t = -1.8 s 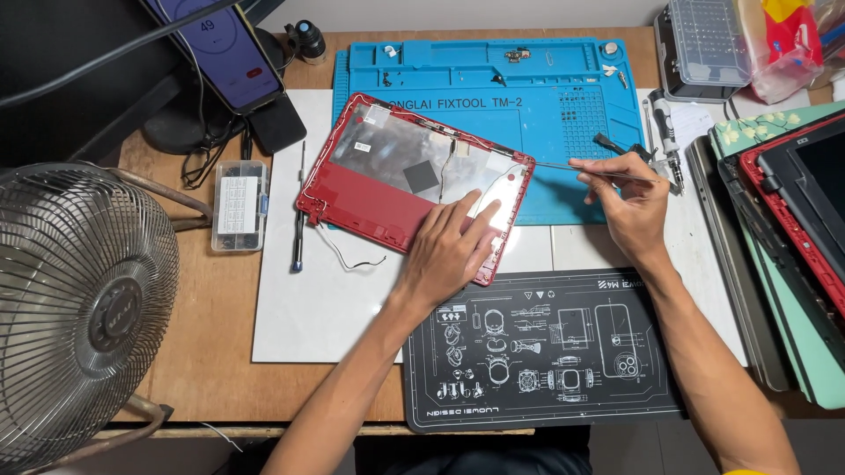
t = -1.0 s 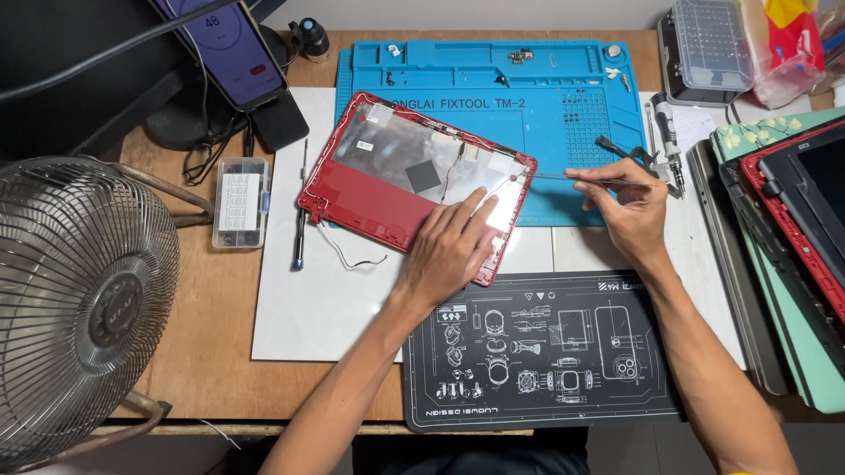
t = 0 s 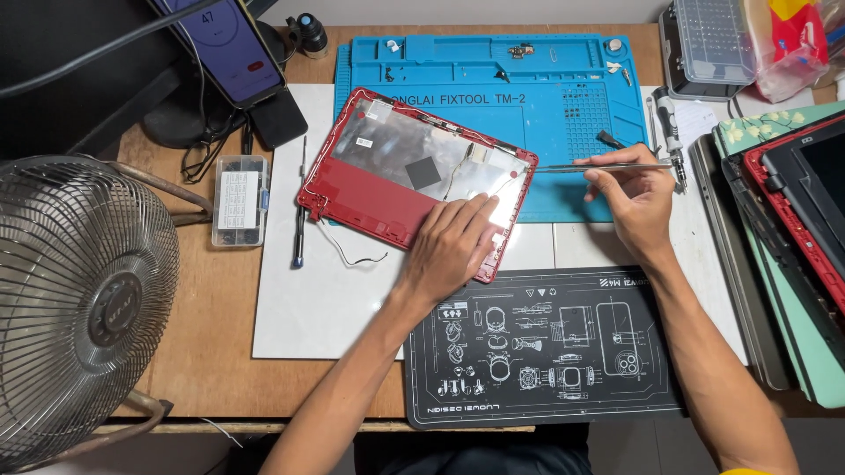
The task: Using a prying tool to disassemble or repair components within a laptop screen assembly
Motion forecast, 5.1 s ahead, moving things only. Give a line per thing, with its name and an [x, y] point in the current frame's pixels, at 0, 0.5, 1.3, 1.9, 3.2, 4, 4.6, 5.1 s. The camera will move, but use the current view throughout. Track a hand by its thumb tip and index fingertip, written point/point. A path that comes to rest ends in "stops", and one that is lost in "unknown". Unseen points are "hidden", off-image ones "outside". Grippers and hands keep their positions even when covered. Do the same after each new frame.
metal tweezers: [606, 168] [616, 147] [558, 135] stops
right hand: [585, 170]/[592, 161] [624, 143]/[613, 135] [541, 137]/[546, 125] [542, 140]/[542, 129] stops

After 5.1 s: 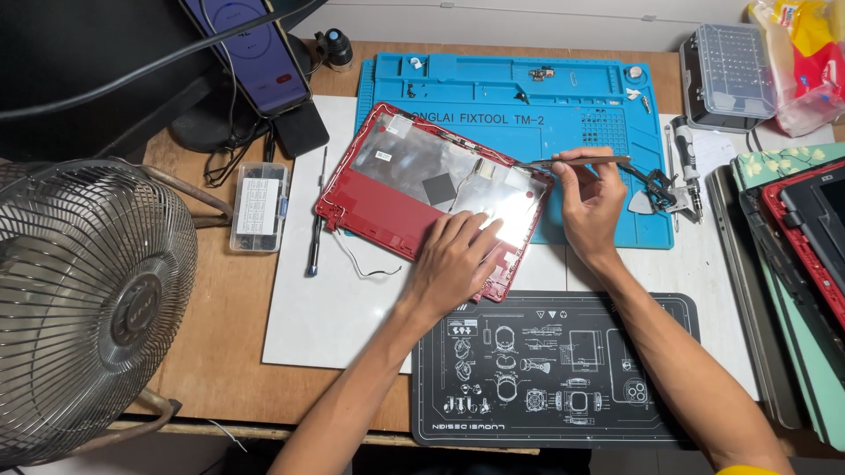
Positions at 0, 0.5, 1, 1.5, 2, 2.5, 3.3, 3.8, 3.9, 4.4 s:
metal tweezers: [576, 161] [577, 162] [572, 163] [572, 163] [573, 164] [574, 162] [575, 162] [575, 158] [575, 158] [593, 152]
left hand: [500, 248]/[502, 224] [500, 249]/[501, 223] [499, 249]/[502, 223] [498, 249]/[503, 223] [498, 249]/[503, 224] [498, 248]/[504, 223] [517, 264]/[504, 223] [478, 219]/[458, 193] [450, 203]/[437, 185] [491, 239]/[491, 222]
right hand: [560, 162]/[561, 156] [558, 163]/[559, 158] [555, 164]/[556, 159] [555, 165]/[556, 160] [557, 165]/[557, 158] [557, 164]/[559, 158] [558, 163]/[559, 157] [562, 159]/[561, 153] [563, 159]/[564, 152] [581, 151]/[586, 139]

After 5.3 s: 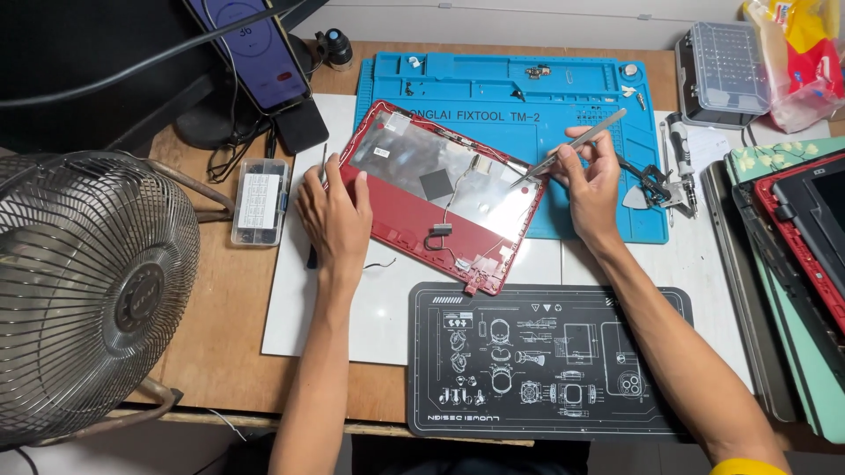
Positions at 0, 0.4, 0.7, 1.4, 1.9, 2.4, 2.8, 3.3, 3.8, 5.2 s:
red laptop screen back cover: [432, 197] [431, 198] [441, 211] [450, 219] [451, 220] [454, 231] stops
metal tweezers: [570, 146] [572, 144] [572, 145] [574, 146] [573, 146] [572, 148] [570, 148] [565, 160] [557, 163] [571, 160]
left hand: [359, 175]/[336, 159] [360, 177]/[340, 161] [355, 176]/[343, 166] [369, 183]/[350, 183] [371, 184]/[358, 181] [364, 187]/[351, 188] [365, 190]/[337, 181] [437, 204]/[426, 181] [461, 227]/[453, 203] [459, 226]/[454, 203]
right hand: [564, 144]/[569, 131] [566, 142]/[570, 128] [569, 141]/[573, 129] [574, 142]/[577, 128] [572, 143]/[575, 129] [572, 144]/[575, 130] [570, 143]/[573, 130] [551, 158]/[560, 150] [543, 164]/[549, 157] [561, 159]/[567, 150]

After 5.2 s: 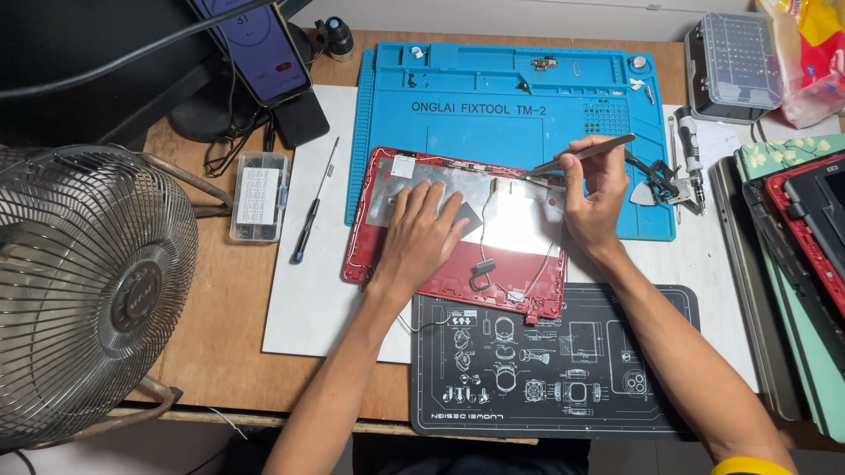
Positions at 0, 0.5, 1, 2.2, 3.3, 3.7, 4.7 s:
metal tweezers: [580, 154] [579, 155] [572, 156] [588, 150] [562, 162] [567, 160] [558, 161]
right hand: [570, 153]/[576, 144] [571, 153]/[577, 144] [566, 154]/[572, 146] [576, 147]/[583, 141] [549, 161]/[555, 156] [556, 155]/[561, 154] [547, 157]/[554, 152]

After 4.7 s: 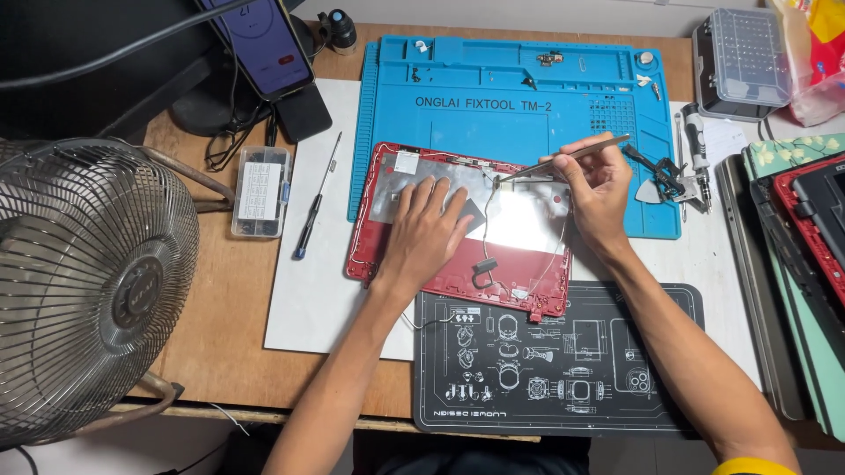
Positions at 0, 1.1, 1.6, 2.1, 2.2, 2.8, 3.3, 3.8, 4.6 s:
metal tweezers: [565, 158] [546, 167] [560, 156] [574, 148] [583, 145] [601, 146] [600, 134] [487, 247] [434, 298]
left hand: [470, 218]/[463, 193] [470, 218]/[464, 191] [470, 217]/[464, 191] [470, 218]/[464, 191] [470, 217]/[464, 191] [434, 192]/[430, 174] [364, 194]/[375, 184] [396, 196]/[404, 190] [392, 206]/[402, 201]
right hand: [554, 154]/[561, 148] [537, 161]/[544, 154] [558, 149]/[562, 145] [573, 142]/[579, 138] [589, 135]/[593, 132] [621, 132]/[610, 129] [601, 134]/[615, 126] [465, 258]/[477, 248] [431, 304]/[428, 308]

